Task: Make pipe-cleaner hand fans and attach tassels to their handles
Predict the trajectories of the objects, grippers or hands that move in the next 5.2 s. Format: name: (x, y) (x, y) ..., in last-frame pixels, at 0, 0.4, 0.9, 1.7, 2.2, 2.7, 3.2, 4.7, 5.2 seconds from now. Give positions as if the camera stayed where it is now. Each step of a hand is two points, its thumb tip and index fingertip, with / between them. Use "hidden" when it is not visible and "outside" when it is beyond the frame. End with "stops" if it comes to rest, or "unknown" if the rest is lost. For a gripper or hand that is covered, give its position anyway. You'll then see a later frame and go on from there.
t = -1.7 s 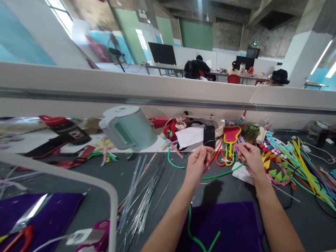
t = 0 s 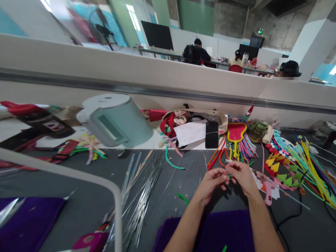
thin clear string with small pink piece: (227, 168) (214, 145) (226, 165) (226, 167) (214, 146) (214, 146) (227, 168) (218, 146) (218, 151)
short thin metal wire: (227, 166) (231, 161) (232, 161) (229, 162) (227, 162) (227, 162) (235, 161) (229, 162) (229, 163)
left hand: (229, 176)/(228, 174) (211, 164)/(216, 169) (226, 169)/(224, 168) (228, 170)/(228, 172) (226, 169)/(226, 171) (225, 169)/(225, 169) (228, 172)/(228, 174) (227, 171)/(227, 168) (226, 170)/(224, 168)
right hand: (227, 166)/(226, 168) (234, 161)/(233, 162) (234, 161)/(235, 160) (231, 163)/(231, 160) (227, 164)/(227, 166) (227, 164)/(226, 167) (238, 159)/(238, 161) (229, 164)/(228, 167) (230, 162)/(229, 164)

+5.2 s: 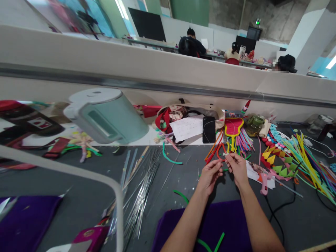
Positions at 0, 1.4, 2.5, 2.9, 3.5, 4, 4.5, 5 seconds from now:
thin clear string with small pink piece: (215, 146) (211, 143) (212, 149) (210, 143) (216, 144) (216, 145) (217, 147) (224, 161)
short thin metal wire: (226, 156) (224, 156) (218, 164) (225, 159) (227, 157) stops
left hand: (223, 163)/(221, 161) (220, 162)/(220, 161) (218, 161)/(217, 162) (225, 165)/(224, 167) (226, 165)/(225, 167) (225, 165)/(224, 167) (225, 165)/(224, 167) (228, 167)/(226, 168)
right hand: (226, 156)/(226, 158) (225, 157)/(224, 159) (218, 167)/(219, 167) (226, 160)/(225, 160) (228, 159)/(228, 160) (230, 163)/(223, 161) (229, 163)/(223, 162) (231, 163)/(226, 162)

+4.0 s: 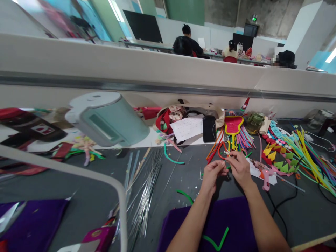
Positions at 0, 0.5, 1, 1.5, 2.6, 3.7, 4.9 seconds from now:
thin clear string with small pink piece: (216, 143) (217, 146) (225, 159) (225, 158) (226, 159) (211, 126) (215, 140)
short thin metal wire: (227, 155) (227, 155) (229, 155) (228, 155) (229, 155) (245, 160) (238, 173)
left hand: (226, 163)/(225, 165) (226, 163)/(225, 165) (229, 165)/(227, 166) (229, 165)/(226, 166) (228, 162)/(226, 163) (205, 140)/(207, 139) (224, 160)/(223, 157)
right hand: (231, 160)/(224, 159) (230, 161)/(224, 160) (232, 161)/(227, 160) (230, 161)/(226, 161) (232, 157)/(231, 157) (242, 162)/(242, 165) (233, 165)/(234, 163)

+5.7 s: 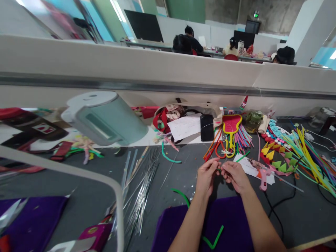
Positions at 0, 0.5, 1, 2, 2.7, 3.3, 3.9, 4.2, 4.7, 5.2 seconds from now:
thin clear string with small pink piece: (211, 146) (216, 152) (215, 154) (218, 157) (222, 168) (225, 169) (231, 168) (234, 168) stops
short thin metal wire: (221, 168) (222, 168) (221, 166) (220, 168) (223, 173) (225, 174) (231, 178) (235, 181) stops
left hand: (219, 162)/(219, 159) (223, 164)/(222, 163) (222, 166)/(222, 165) (222, 166)/(222, 167) (224, 166)/(224, 166) (227, 169)/(226, 170) (231, 169)/(229, 172) (234, 172)/(233, 176) (235, 173)/(233, 177) (232, 173)/(231, 177)
right hand: (222, 165)/(222, 170) (221, 166)/(222, 169) (220, 165)/(224, 163) (220, 170)/(220, 173) (223, 170)/(223, 173) (225, 172)/(225, 176) (235, 162)/(237, 158) (239, 161)/(238, 162) stops

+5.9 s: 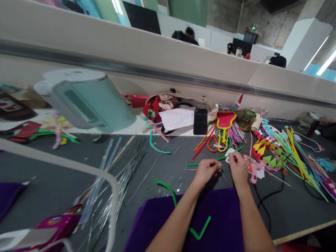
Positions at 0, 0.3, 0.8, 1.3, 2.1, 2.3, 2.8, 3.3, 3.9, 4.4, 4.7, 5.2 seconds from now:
short thin metal wire: (223, 175) (223, 173) (223, 176) (223, 176) (220, 167) (221, 166) (225, 158) stops
left hand: (224, 164)/(221, 170) (224, 163)/(221, 168) (224, 166)/(222, 169) (224, 165)/(221, 168) (221, 160)/(218, 159) (220, 159)/(218, 159) stops
right hand: (230, 153)/(228, 158) (238, 151)/(235, 154) (234, 151)/(234, 151) (236, 151)/(235, 153) (227, 154)/(226, 156) (220, 158)/(220, 160) (224, 156)/(224, 159) stops

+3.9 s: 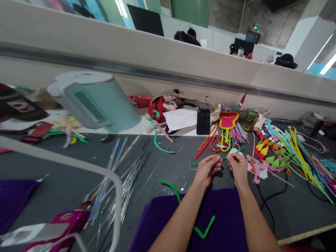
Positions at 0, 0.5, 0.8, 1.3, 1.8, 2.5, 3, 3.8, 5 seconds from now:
thin clear string with small pink piece: (224, 157) (224, 156) (224, 157) (224, 156) (224, 157) (224, 157) (222, 156) (226, 153) (210, 197)
short thin metal wire: (231, 157) (231, 157) (231, 157) (231, 157) (231, 157) (231, 158) (230, 157) (236, 153) (235, 146)
left hand: (222, 156)/(220, 157) (222, 157)/(219, 157) (222, 157)/(220, 157) (222, 157)/(220, 157) (223, 159)/(221, 157) (223, 158)/(221, 157) (220, 154)/(217, 156) (215, 156)/(219, 154) (213, 147)/(211, 144)
right hand: (228, 155)/(227, 158) (228, 155)/(227, 157) (228, 155)/(228, 157) (228, 155)/(228, 158) (228, 155)/(228, 158) (228, 155)/(228, 158) (228, 156)/(228, 157) (239, 153)/(240, 149) (238, 149)/(232, 148)

